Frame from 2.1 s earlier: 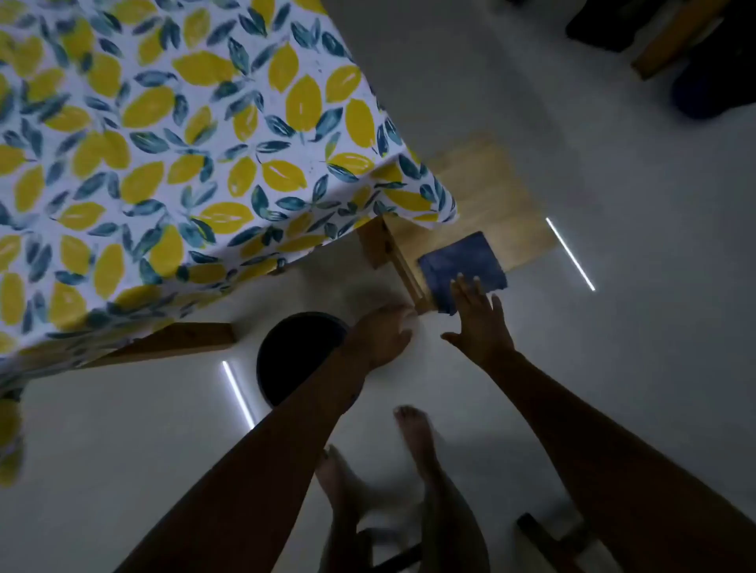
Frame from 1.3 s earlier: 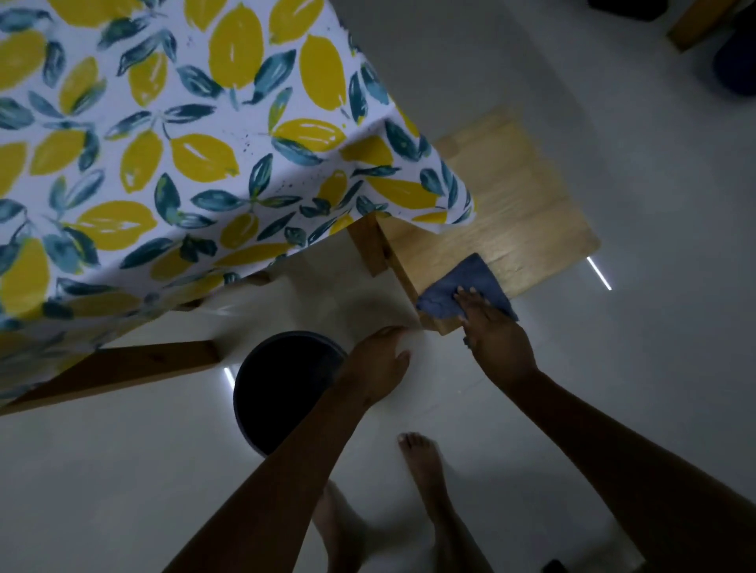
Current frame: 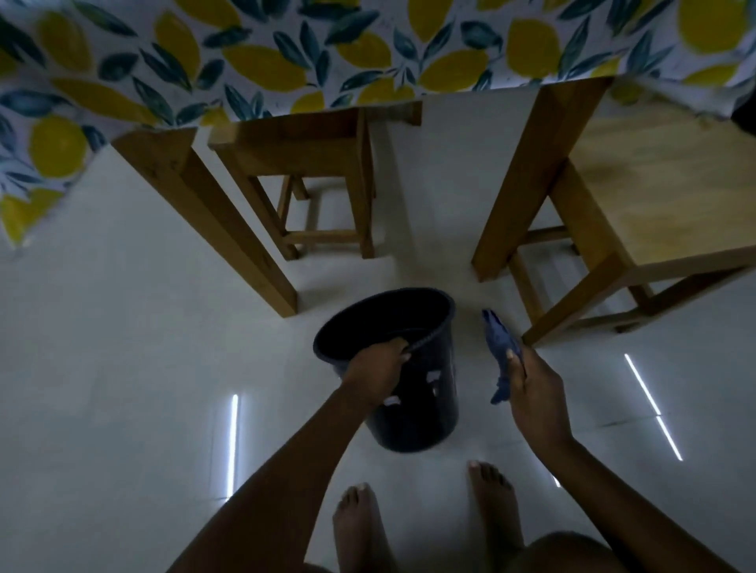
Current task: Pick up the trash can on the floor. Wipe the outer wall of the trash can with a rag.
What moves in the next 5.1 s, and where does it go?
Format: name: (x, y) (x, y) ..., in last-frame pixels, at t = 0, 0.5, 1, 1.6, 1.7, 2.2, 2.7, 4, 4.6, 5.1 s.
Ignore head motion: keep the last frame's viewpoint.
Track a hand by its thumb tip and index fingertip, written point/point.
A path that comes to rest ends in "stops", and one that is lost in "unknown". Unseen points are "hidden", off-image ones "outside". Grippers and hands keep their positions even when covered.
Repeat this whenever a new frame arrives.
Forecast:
blue rag: (501, 352) (431, 369) (446, 373) (434, 362) (444, 363) (454, 389) (445, 382) (446, 368) (442, 354) (444, 385)
black plastic trash can: (396, 364) (420, 409) (416, 409) (416, 405) (419, 404) (420, 402) (414, 397) (424, 390) (409, 389) (408, 388)
left hand: (401, 356)/(402, 351) (406, 341)/(399, 356) (395, 346)/(395, 351) (399, 341)/(399, 346) (401, 339)/(403, 344) (407, 333)/(407, 340) (418, 334)/(412, 342) (418, 331)/(416, 337) (407, 323)/(398, 337) (406, 322)/(397, 338)
right hand: (509, 354)/(498, 363) (450, 387)/(449, 355) (437, 388)/(443, 358) (423, 372)/(430, 341) (440, 366)/(448, 338) (435, 405)/(446, 368) (430, 401)/(440, 363) (429, 379)/(431, 346) (436, 361)/(443, 332) (426, 400)/(427, 368)

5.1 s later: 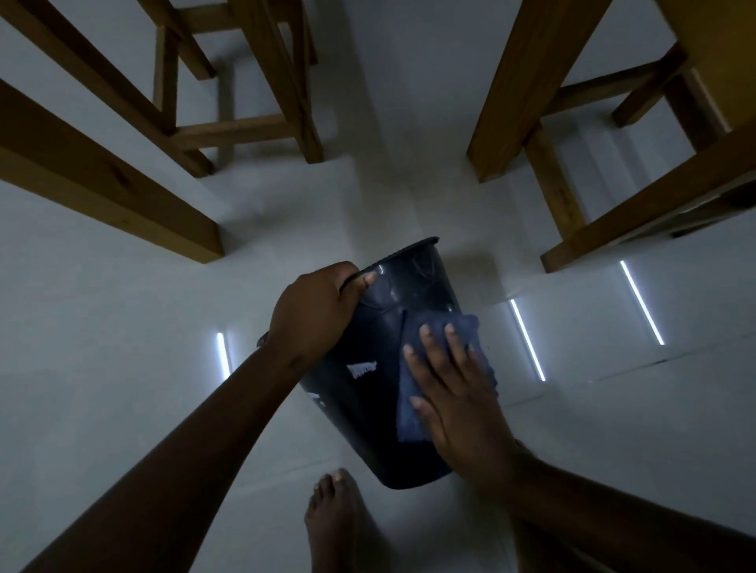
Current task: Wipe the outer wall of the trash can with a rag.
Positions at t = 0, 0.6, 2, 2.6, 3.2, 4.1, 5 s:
blue rag: (442, 373) (433, 311) (461, 337) (447, 332) (475, 351) (442, 327) (466, 309)
black plastic trash can: (384, 364) (390, 360) (412, 348) (409, 354) (423, 343) (410, 345) (416, 333)
left hand: (368, 267)/(356, 293) (376, 287)/(382, 284) (366, 284)/(368, 299) (375, 274)/(382, 280) (369, 289)/(357, 308) (369, 267)/(363, 286) (352, 301)/(349, 314)
right hand: (412, 390)/(410, 339) (414, 325)/(418, 273) (434, 346)/(444, 292) (419, 341)/(417, 289) (440, 355)/(445, 304) (410, 335)/(404, 284) (445, 308)/(447, 262)

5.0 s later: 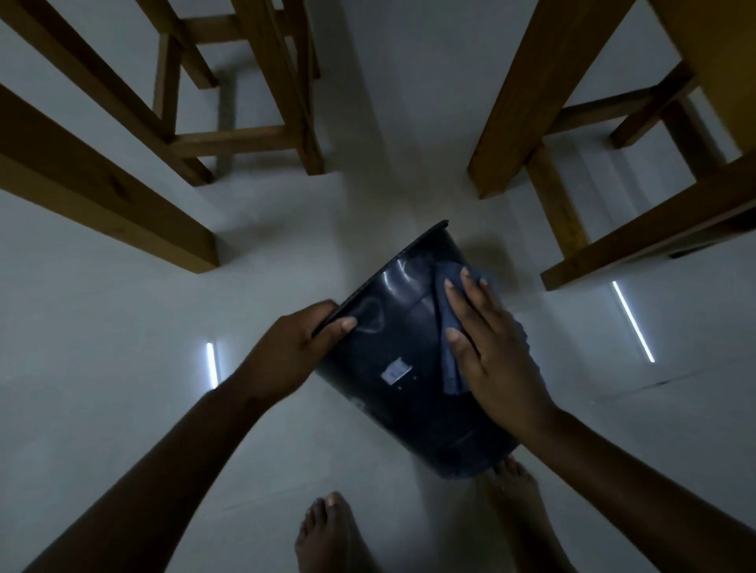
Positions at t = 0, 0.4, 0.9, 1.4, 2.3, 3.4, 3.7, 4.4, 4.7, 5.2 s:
blue rag: (471, 327) (455, 327) (450, 377) (433, 363) (460, 324) (440, 357) (446, 379) (460, 342) (461, 357) (464, 343)
black plastic trash can: (419, 352) (406, 363) (405, 374) (405, 371) (419, 357) (401, 384) (401, 382) (408, 369) (416, 365) (417, 364)
left hand: (354, 317)/(350, 330) (368, 281)/(362, 312) (382, 277)/(372, 300) (385, 272)/(375, 298) (375, 284)/(364, 316) (401, 267)/(383, 294) (396, 269)/(377, 295) (382, 292)/(377, 309) (390, 280)/(388, 296) (401, 271)/(394, 292)
right hand: (450, 326)/(451, 279) (442, 327)/(436, 282) (416, 400)/(412, 345) (399, 394)/(381, 342) (446, 320)/(446, 273) (418, 370)/(408, 321) (406, 406)/(396, 354) (443, 340)/(441, 294) (429, 369)/(419, 322) (441, 345)/(435, 298)

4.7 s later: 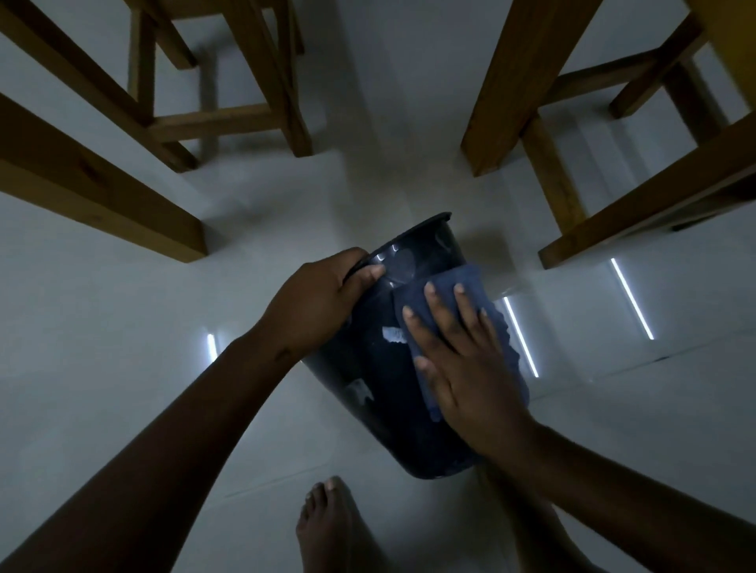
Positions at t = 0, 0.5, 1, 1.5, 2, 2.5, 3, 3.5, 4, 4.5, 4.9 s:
blue rag: (455, 338) (458, 323) (479, 328) (466, 352) (453, 344) (461, 332) (472, 330) (483, 320) (477, 301) (477, 304) (471, 308)
black plastic trash can: (408, 347) (408, 348) (419, 339) (415, 345) (413, 345) (428, 335) (430, 334) (421, 332) (412, 332) (416, 324) (427, 321)
left hand: (379, 259)/(377, 276) (390, 249)/(384, 272) (365, 276)/(363, 297) (380, 259)/(375, 278) (389, 251)/(381, 267) (380, 262)/(377, 282) (375, 260)/(371, 278) (382, 256)/(377, 274) (376, 262)/(380, 278) (367, 267)/(374, 283) (374, 256)/(387, 262)
right hand: (421, 351)/(410, 302) (434, 325)/(427, 278) (453, 329)/(454, 278) (430, 372)/(423, 319) (419, 369)/(406, 319) (423, 357)/(409, 309) (433, 341)/(422, 293) (449, 322)/(447, 275) (452, 294)/(450, 248) (446, 300)/(437, 253) (429, 326)/(414, 279)

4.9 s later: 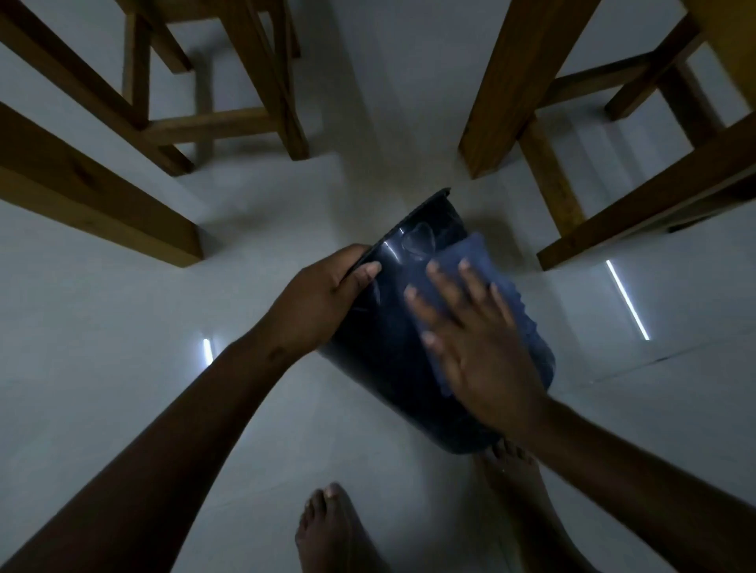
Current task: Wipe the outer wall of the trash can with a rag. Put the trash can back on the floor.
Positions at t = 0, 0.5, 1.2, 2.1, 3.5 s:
blue rag: (472, 312) (454, 323) (482, 302) (529, 300) outside
black plastic trash can: (430, 326) (427, 323) (422, 330) (362, 253) (646, 308)
left hand: (374, 259)/(387, 266) (377, 255)/(392, 259) (381, 264)/(386, 270) (380, 372)/(402, 352) unknown
right hand: (430, 330)/(414, 283) (415, 376)/(389, 328) (441, 300)/(445, 250) (554, 256)/(524, 254) outside

